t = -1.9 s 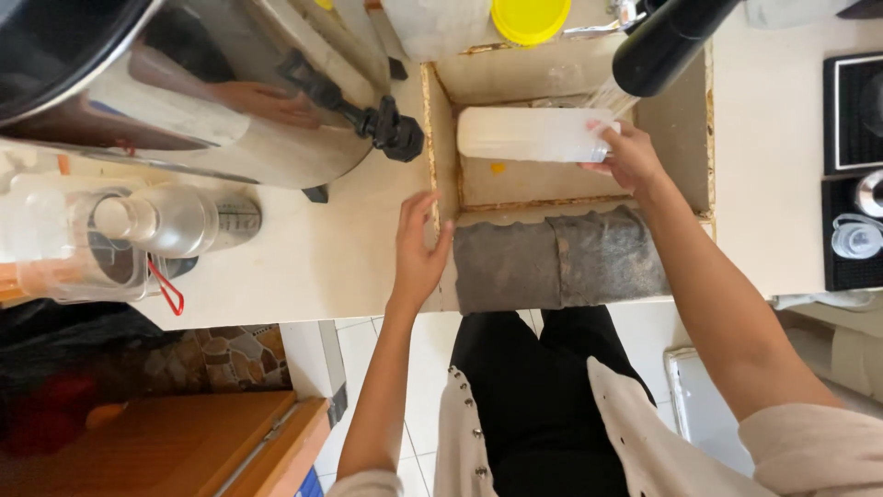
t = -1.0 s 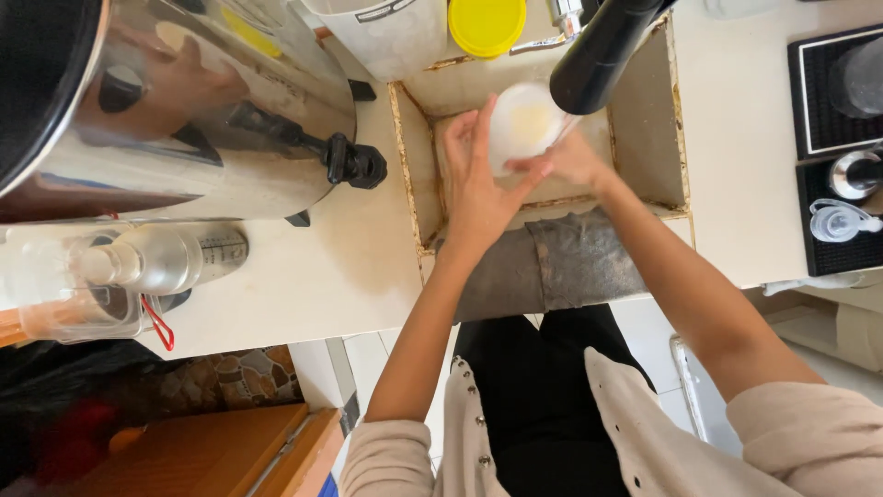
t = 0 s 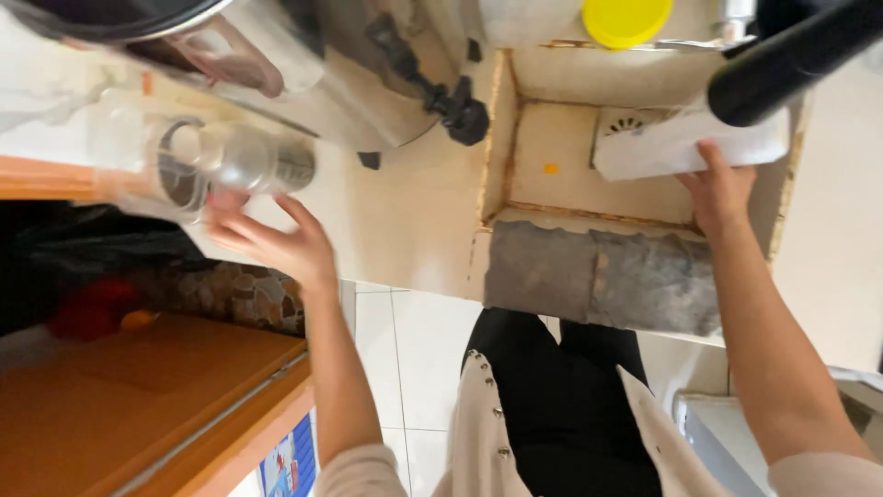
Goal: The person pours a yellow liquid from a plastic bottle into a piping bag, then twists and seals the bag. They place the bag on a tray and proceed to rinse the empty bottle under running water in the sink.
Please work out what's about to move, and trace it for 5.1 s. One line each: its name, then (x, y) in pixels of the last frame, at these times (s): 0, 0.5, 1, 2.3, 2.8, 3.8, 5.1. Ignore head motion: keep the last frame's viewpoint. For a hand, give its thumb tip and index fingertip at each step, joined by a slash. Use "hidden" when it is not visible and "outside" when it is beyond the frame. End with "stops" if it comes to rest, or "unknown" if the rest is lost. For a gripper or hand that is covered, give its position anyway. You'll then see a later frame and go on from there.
white translucent plastic squeeze bottle: (690, 142) (683, 137) (683, 126) (704, 131) (719, 121) (646, 149) (634, 155)
silvery capped bottle with measuring marks and red loop: (246, 157) (265, 170) stops
left hand: (286, 193)/(253, 184) (296, 173)/(221, 139) (301, 177)/(211, 130) (653, 156)/(649, 155) (651, 176)/(618, 181) (670, 204)/(655, 183) (585, 141)/(574, 84)
right hand: (701, 145)/(721, 130) (694, 136)/(712, 118) (693, 127)/(735, 115) (772, 107)/(720, 110) (778, 100)/(735, 100) (674, 127)/(637, 125) (627, 165)/(662, 98)

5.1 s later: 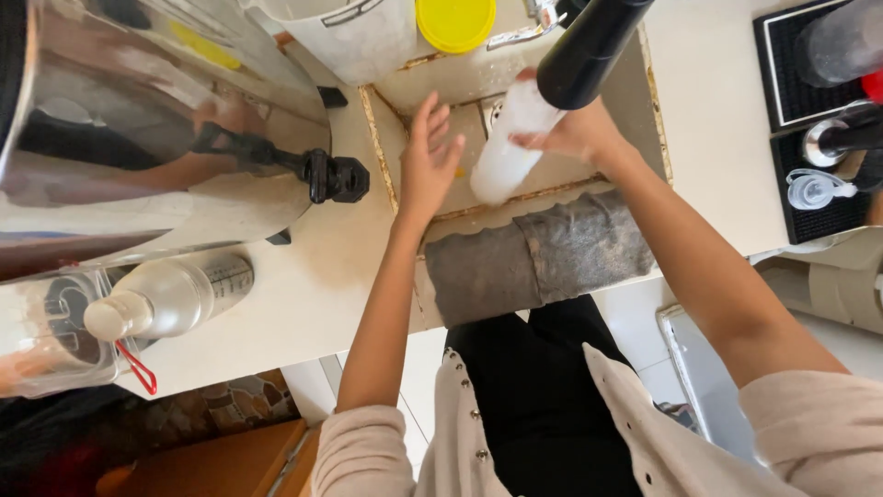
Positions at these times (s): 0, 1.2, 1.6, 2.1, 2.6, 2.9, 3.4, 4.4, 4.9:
white translucent plastic squeeze bottle: (513, 141) (494, 135) (483, 122) (481, 135) (480, 128) (483, 126) (490, 127) (504, 112) (477, 122)
left hand: (467, 143)/(435, 95) (479, 138)/(506, 103) (482, 136)/(503, 107) (484, 145)/(497, 115) (475, 140)/(487, 111) (471, 131)/(479, 100) (464, 144)/(479, 98) (522, 139)/(526, 80) (510, 147)/(506, 88)
right hand: (512, 152)/(515, 83) (556, 181)/(561, 173) (528, 210)/(552, 220) (528, 213)/(545, 224) (558, 157)/(582, 186) (546, 156)/(522, 167) (552, 145)/(541, 143) (537, 165)/(525, 146) (536, 154)/(537, 149)

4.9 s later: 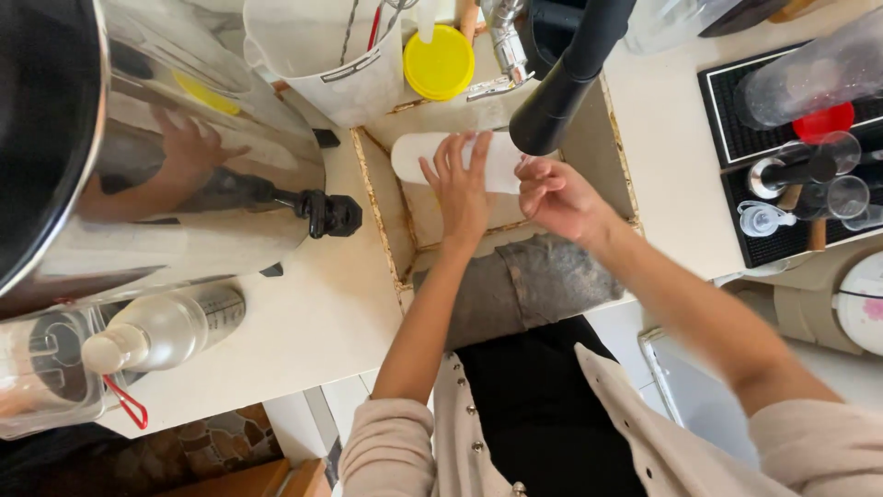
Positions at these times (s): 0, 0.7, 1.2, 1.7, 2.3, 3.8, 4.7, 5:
white translucent plastic squeeze bottle: (461, 162) (495, 164) (499, 174) (492, 153) (448, 159) (474, 228) (484, 170) (492, 163)
left hand: (491, 183)/(486, 132) (465, 210)/(433, 177) (461, 248)/(447, 228) (475, 262)/(462, 243) (571, 130)/(505, 96) (498, 248)/(440, 210) (514, 224)/(487, 192) (490, 234)/(471, 212)
right hand: (515, 190)/(516, 186) (503, 181)/(494, 111) (514, 166)/(514, 141) (527, 180)/(528, 163) (522, 187)/(515, 168) (508, 169)/(495, 166) (506, 184)/(507, 147) (496, 183)/(480, 144)

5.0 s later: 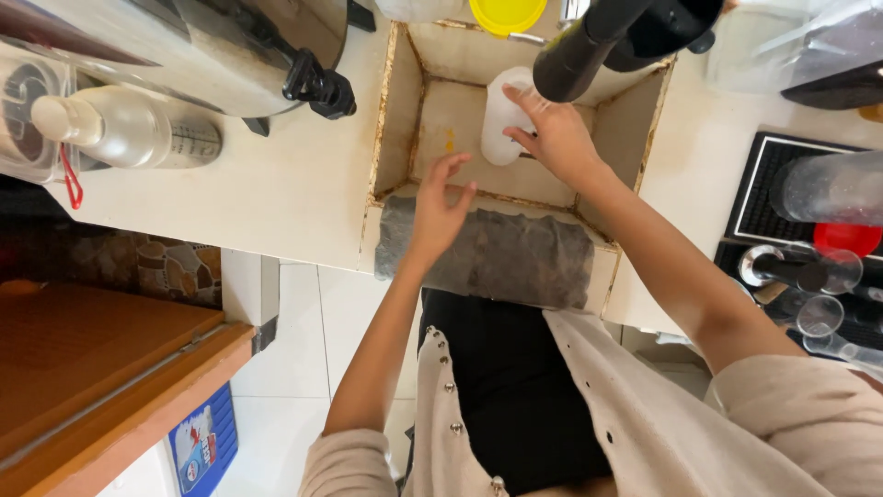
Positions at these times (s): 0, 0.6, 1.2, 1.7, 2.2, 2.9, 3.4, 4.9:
white translucent plastic squeeze bottle: (510, 116) (523, 119) (529, 115) (533, 113) (544, 102) (531, 149) (507, 174) (533, 115)
left hand: (475, 185)/(467, 155) (473, 200)/(472, 178) (439, 225)/(438, 204) (425, 224)/(424, 203) (438, 231)/(434, 208) (474, 205)/(439, 151) (530, 210)/(475, 136) (479, 209)/(472, 176)
right hand: (506, 139)/(508, 90) (515, 135)/(543, 76) (545, 101)/(578, 62) (576, 99)/(595, 94) (591, 89)/(602, 83) (602, 118)/(575, 124) (551, 135)/(511, 152) (519, 145)/(553, 74)

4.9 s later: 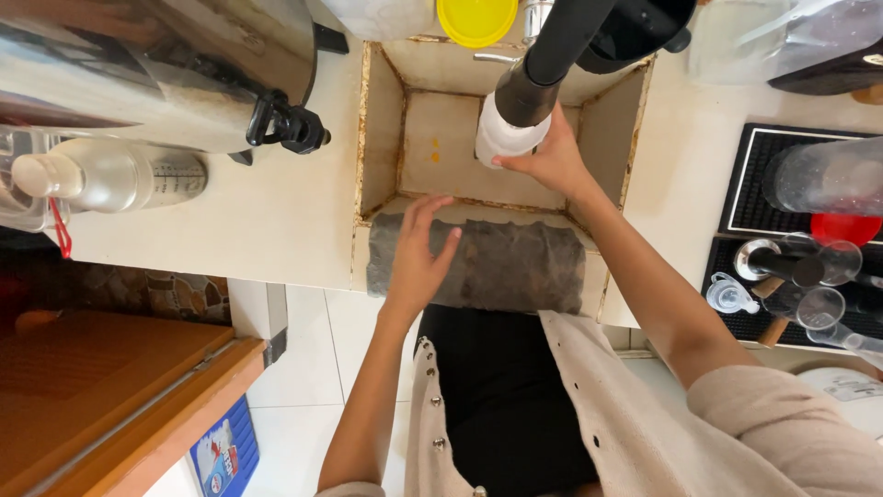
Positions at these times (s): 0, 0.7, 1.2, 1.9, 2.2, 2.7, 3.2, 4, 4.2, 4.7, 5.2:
white translucent plastic squeeze bottle: (509, 130) (516, 123) (523, 129) (480, 187) (485, 195) (505, 135) (496, 141) (476, 177) (471, 168) (503, 136) (487, 144)
left hand: (459, 232)/(449, 200) (439, 253)/(437, 230) (435, 239)/(434, 217) (487, 235)/(432, 159) (499, 242)/(455, 173) (422, 244)/(385, 204) (452, 236)/(427, 194) (436, 231)/(409, 179) (440, 227)/(407, 170) (461, 201)/(444, 158) (450, 210)/(438, 175)
right hand: (497, 160)/(526, 87) (554, 111)/(586, 89) (548, 124)/(589, 92) (501, 152)/(465, 165) (509, 147)/(474, 164) (488, 161)/(521, 85) (496, 144)/(545, 58) (534, 192)/(527, 165) (517, 168)/(508, 153) (498, 160)/(527, 78) (513, 127)/(535, 75)

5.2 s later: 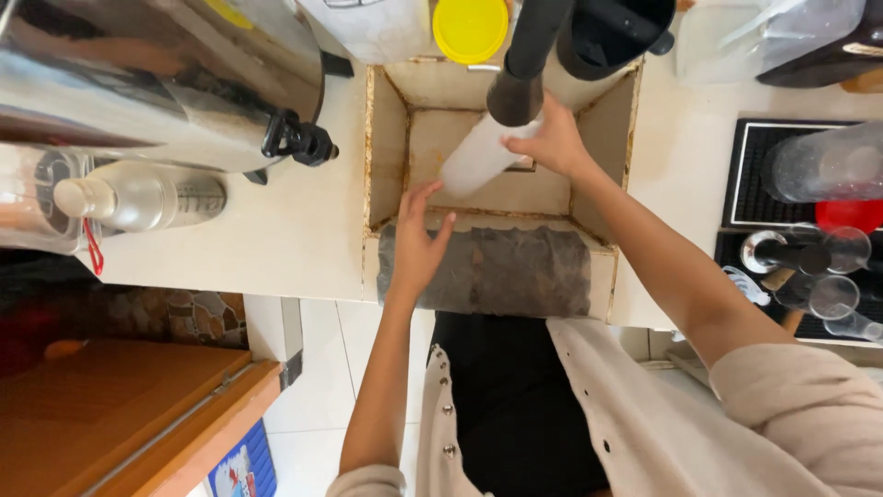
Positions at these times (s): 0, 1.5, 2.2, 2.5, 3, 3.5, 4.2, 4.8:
white translucent plastic squeeze bottle: (486, 150) (481, 144) (465, 122) (471, 122) (477, 158) (427, 169) (496, 150) (526, 137)
left hand: (451, 212)/(439, 179) (425, 231)/(418, 203) (419, 240)/(410, 214) (415, 239)/(407, 214) (398, 200)/(365, 171) (427, 181)/(376, 156) (433, 198)/(401, 163) (425, 211)/(414, 187)
right hand: (509, 133)/(527, 83) (514, 187)/(524, 142) (512, 171)/(512, 140) (510, 171)/(513, 139) (516, 130)/(505, 133) (515, 133)/(506, 133) (501, 184)/(507, 127) (539, 153)/(568, 113)

